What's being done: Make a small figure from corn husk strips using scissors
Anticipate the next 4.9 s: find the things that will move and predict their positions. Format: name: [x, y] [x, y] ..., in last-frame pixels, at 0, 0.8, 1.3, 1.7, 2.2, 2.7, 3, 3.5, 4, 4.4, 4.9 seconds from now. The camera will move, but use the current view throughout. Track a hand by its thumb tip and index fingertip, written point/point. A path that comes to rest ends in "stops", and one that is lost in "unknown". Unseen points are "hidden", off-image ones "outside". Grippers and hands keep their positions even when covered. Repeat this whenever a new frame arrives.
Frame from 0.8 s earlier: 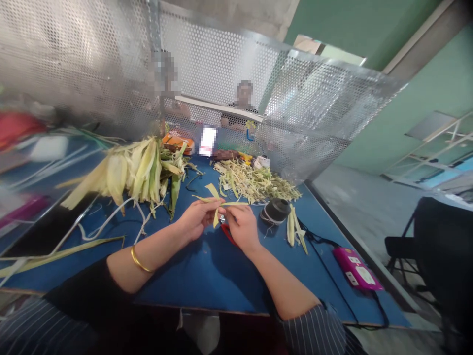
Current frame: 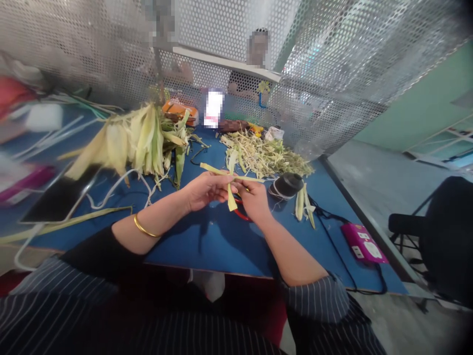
woven corn husk strip figure: [230, 178] [224, 180] [228, 178] [226, 175] [232, 186] [229, 179] [225, 173] [234, 181] [240, 177] [232, 185] [230, 191]
left hand: [233, 179]/[237, 181] [226, 176]/[229, 178] [229, 177]/[235, 179] [229, 172]/[235, 179] [242, 189]/[237, 195] [236, 181]/[235, 183] [229, 176]/[233, 175] [237, 187]/[240, 184] [232, 182]/[234, 179] [236, 185]/[235, 189] [237, 197]/[234, 206]
right hand: [233, 183]/[226, 184] [230, 189]/[228, 196] [232, 187]/[226, 188] [234, 182]/[228, 178] [240, 179]/[238, 183] [245, 174]/[239, 179] [229, 186]/[233, 198] [240, 177]/[238, 176] [248, 171]/[247, 173] [240, 177]/[239, 178] [232, 185]/[233, 176]

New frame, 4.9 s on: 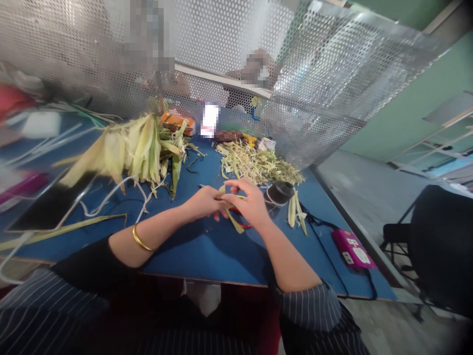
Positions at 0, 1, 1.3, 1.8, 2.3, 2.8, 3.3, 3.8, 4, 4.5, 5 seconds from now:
woven corn husk strip figure: [225, 198] [222, 188] [218, 186] [227, 190] [227, 188] [221, 183] [224, 189] [227, 191] [228, 188] stops
left hand: [231, 204]/[229, 213] [229, 189]/[232, 188] [227, 186]/[228, 182] [230, 190]/[232, 185] [230, 190]/[230, 185] [224, 182]/[221, 183] [229, 196]/[229, 197] [232, 199]/[235, 197] [233, 195]/[233, 190] [228, 185]/[226, 188] [229, 186]/[229, 187]
right hand: [227, 193]/[228, 184] [231, 194]/[229, 195] [224, 198]/[218, 192] [233, 190]/[230, 193] [232, 189]/[231, 193] [233, 191]/[223, 183] [228, 192]/[228, 193] [230, 188]/[234, 195] [233, 186]/[234, 190] [231, 189]/[231, 190] [237, 184]/[232, 185]

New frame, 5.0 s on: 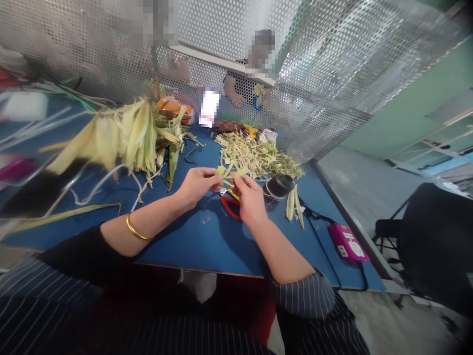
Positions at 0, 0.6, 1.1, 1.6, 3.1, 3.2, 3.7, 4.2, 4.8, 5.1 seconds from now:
woven corn husk strip figure: [226, 177] [226, 181] [226, 183] [225, 185] [225, 186] [225, 187] [227, 189] [228, 196] [233, 199] [230, 200]
left hand: [227, 177]/[227, 178] [226, 186]/[221, 182] [227, 186]/[222, 183] [228, 189]/[223, 184] [225, 192]/[225, 186] [226, 193]/[225, 186] [228, 195]/[229, 192] [227, 200]/[230, 201] [236, 206]/[231, 211] [237, 212]/[231, 217]
right hand: [236, 175]/[231, 176] [231, 181]/[232, 188] [231, 186]/[232, 191] [231, 188]/[232, 193] [230, 190]/[232, 195] [230, 189]/[231, 195] [228, 185]/[234, 183] [227, 188]/[228, 191] [230, 180]/[231, 185] [225, 184]/[228, 189]

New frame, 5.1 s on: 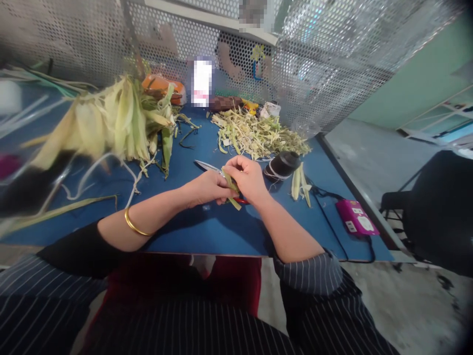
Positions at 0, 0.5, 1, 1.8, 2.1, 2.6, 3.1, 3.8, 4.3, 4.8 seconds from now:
woven corn husk strip figure: [230, 183] [225, 169] [217, 157] [214, 152] [212, 152] [218, 159] [219, 163] [226, 172] [233, 179] [226, 169]
left hand: [239, 195]/[232, 201] [232, 171]/[227, 177] [225, 158]/[224, 162] [223, 155]/[222, 154] [219, 152]/[218, 152] [225, 160]/[223, 163] [226, 154]/[222, 167] [234, 181]/[231, 186] [234, 182]/[226, 192] [233, 159]/[230, 180]
right hand: [224, 167]/[227, 171] [232, 157]/[233, 166] [241, 154]/[238, 158] [216, 172]/[219, 181] [217, 170]/[220, 179] [225, 165]/[226, 177] [234, 155]/[234, 164] [229, 162]/[228, 160] [232, 161]/[231, 169] [241, 151]/[236, 158]

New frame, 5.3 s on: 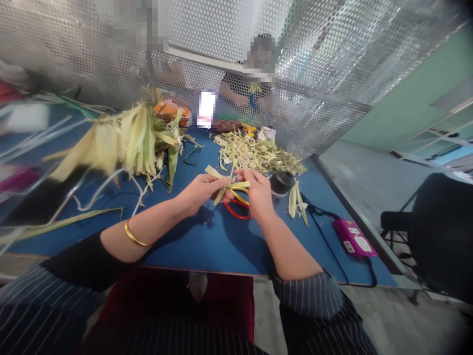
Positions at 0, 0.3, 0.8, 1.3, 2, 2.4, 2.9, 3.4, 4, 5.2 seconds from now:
woven corn husk strip figure: [228, 183] [222, 171] [220, 173] [221, 176] [219, 179] [226, 188] [227, 190] [227, 187] [215, 179] [219, 173]
left hand: [232, 178]/[231, 191] [227, 176]/[232, 173] [224, 176]/[227, 172] [227, 177]/[228, 181] [225, 172]/[223, 185] [233, 190]/[226, 197] [232, 198]/[219, 207] [231, 180]/[231, 192] [224, 178]/[221, 184] [224, 175]/[223, 168]
right hand: [244, 169]/[237, 175] [227, 179]/[223, 188] [221, 186]/[221, 199] [225, 182]/[227, 189] [238, 173]/[233, 190] [232, 177]/[230, 183] [226, 183]/[226, 181] [247, 168]/[243, 162] [225, 184]/[227, 192] [220, 186]/[222, 196]

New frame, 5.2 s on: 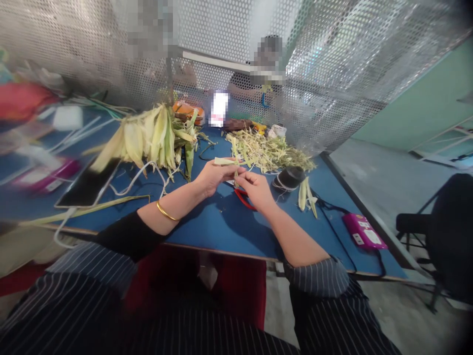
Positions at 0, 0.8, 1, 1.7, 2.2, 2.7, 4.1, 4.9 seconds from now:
woven corn husk strip figure: [235, 166] [233, 166] [233, 168] [233, 169] [232, 170] [230, 166] [237, 172] [245, 183]
left hand: [240, 167]/[239, 162] [237, 167]/[237, 163] [237, 167]/[237, 164] [237, 168]/[234, 164] [236, 169]/[234, 165] [234, 164]/[235, 162] [240, 173]/[239, 174] [248, 185]/[244, 190]
right hand: [236, 177]/[237, 186] [235, 180]/[238, 187] [235, 180]/[237, 187] [234, 181]/[237, 188] [233, 182]/[236, 189] [233, 180]/[234, 187] [242, 182]/[241, 189] [249, 176]/[248, 179]

